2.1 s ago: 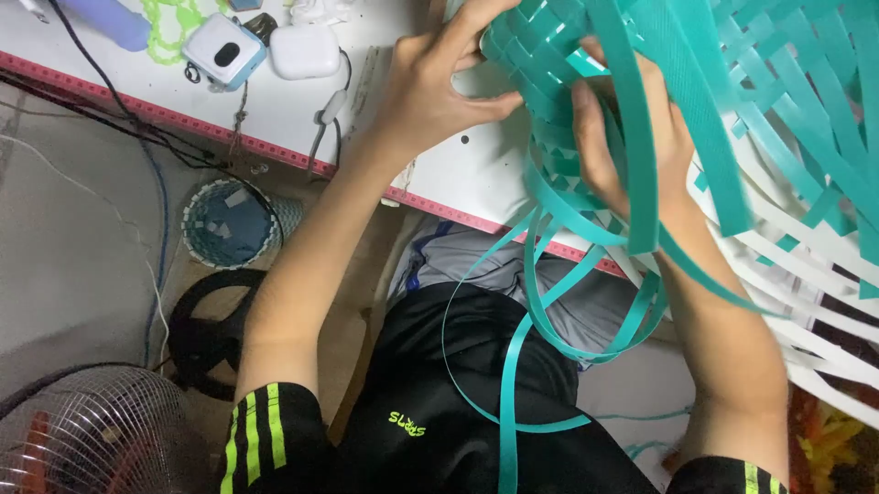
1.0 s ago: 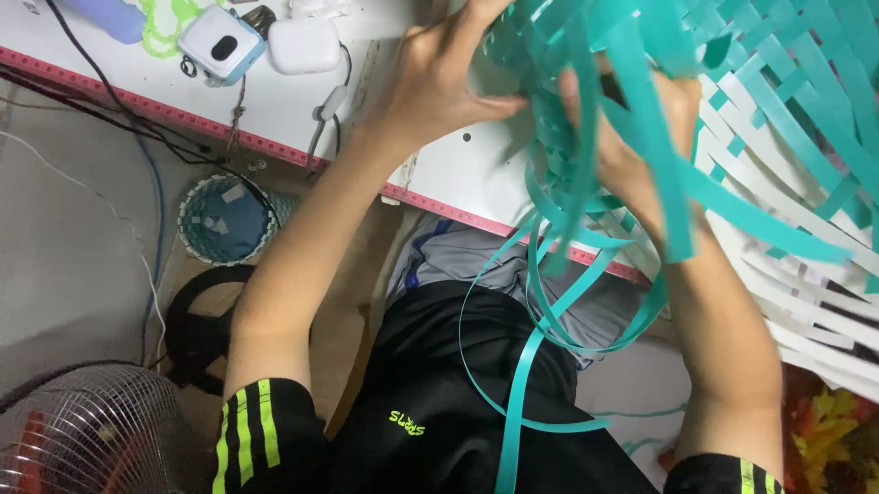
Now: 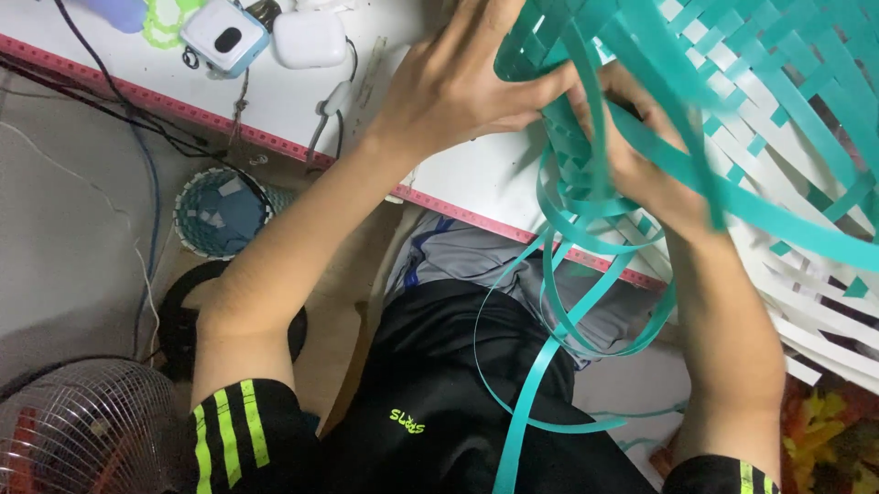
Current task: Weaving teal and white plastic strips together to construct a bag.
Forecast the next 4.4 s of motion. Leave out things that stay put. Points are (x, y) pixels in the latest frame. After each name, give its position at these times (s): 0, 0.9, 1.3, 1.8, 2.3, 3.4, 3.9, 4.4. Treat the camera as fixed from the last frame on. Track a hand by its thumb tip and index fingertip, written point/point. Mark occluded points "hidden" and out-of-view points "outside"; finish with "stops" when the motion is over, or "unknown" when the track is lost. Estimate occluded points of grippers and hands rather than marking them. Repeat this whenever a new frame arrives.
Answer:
teal and white woven plastic bag: (632, 75) (640, 80) (650, 87) (652, 87) (660, 92) (673, 101) stops
left hand: (540, 70)/(563, 65) (526, 46)/(552, 59) (538, 41)/(577, 52) (544, 30)/(600, 66) (539, 37)/(596, 48) (554, 38)/(593, 73) (528, 60)/(587, 103) (554, 126)/(569, 111)
right hand: (575, 83)/(580, 120) (608, 89)/(643, 136) (619, 93)/(655, 145) (637, 86)/(659, 142) (639, 94)/(655, 144) (623, 107)/(654, 154) (616, 105)/(638, 151) (610, 102)/(641, 145)

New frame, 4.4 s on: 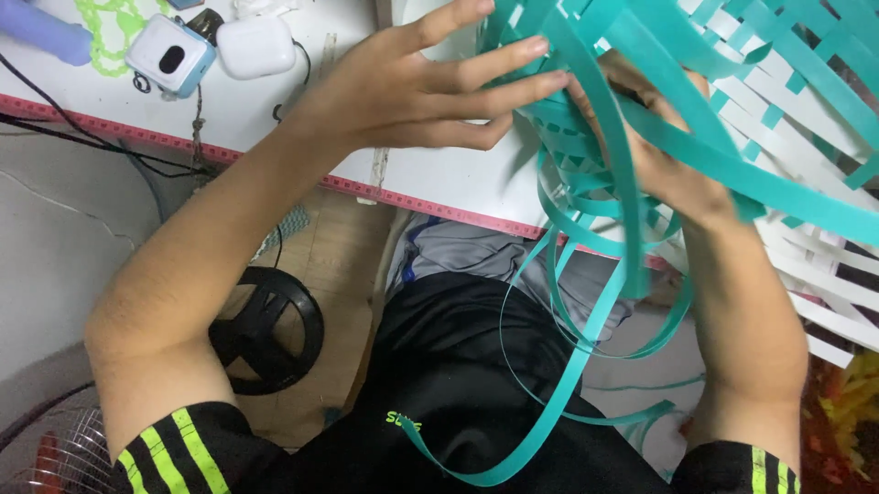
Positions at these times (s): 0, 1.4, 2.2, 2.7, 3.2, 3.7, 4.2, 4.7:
left hand: (518, 110)/(528, 93) (525, 118)/(532, 95) (509, 106)/(507, 91) (517, 91)/(523, 74) (492, 65)/(496, 73) (516, 59)/(484, 79) (501, 51)/(481, 78) (507, 42)/(550, 50)
right hand: (570, 79)/(610, 122) (565, 86)/(586, 133) (549, 86)/(560, 120) (538, 91)/(559, 115) (543, 111)/(558, 115) (559, 89)/(557, 94) (552, 25)/(550, 49) (584, 39)/(578, 76)

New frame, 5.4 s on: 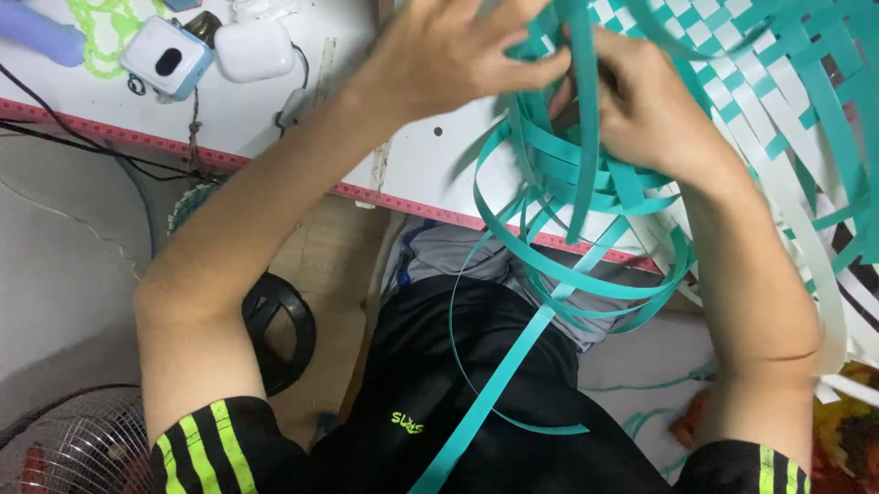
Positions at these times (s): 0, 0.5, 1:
right hand: (594, 80)/(558, 91) (562, 77)/(550, 91) (557, 81)/(556, 100)

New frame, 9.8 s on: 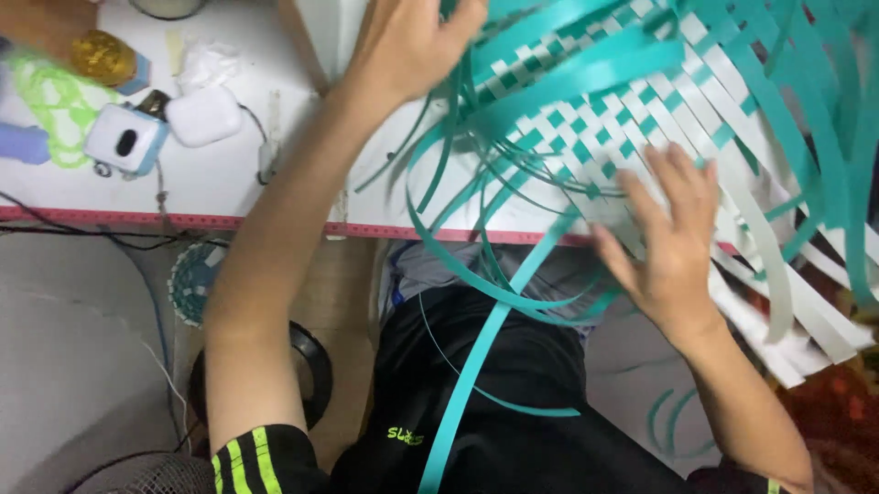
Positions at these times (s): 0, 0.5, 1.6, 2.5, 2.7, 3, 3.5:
teal and white woven plastic bag: (562, 86) (564, 91) (479, 116) (477, 114) (463, 106) (459, 104) (460, 92)
right hand: (596, 216)/(632, 165) (610, 164)/(617, 104) (558, 215)/(532, 203) (511, 190)/(487, 175) (498, 162)/(475, 132) (499, 115)/(490, 80) (495, 105)/(470, 85)

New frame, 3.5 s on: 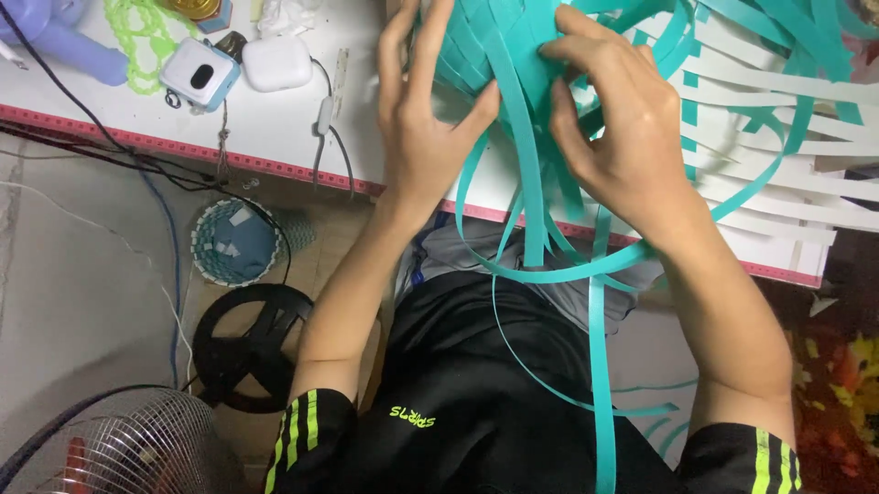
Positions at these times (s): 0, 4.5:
left hand: (486, 75)/(445, 3) (421, 11)/outside
right hand: (569, 78)/(551, 53) (596, 38)/outside

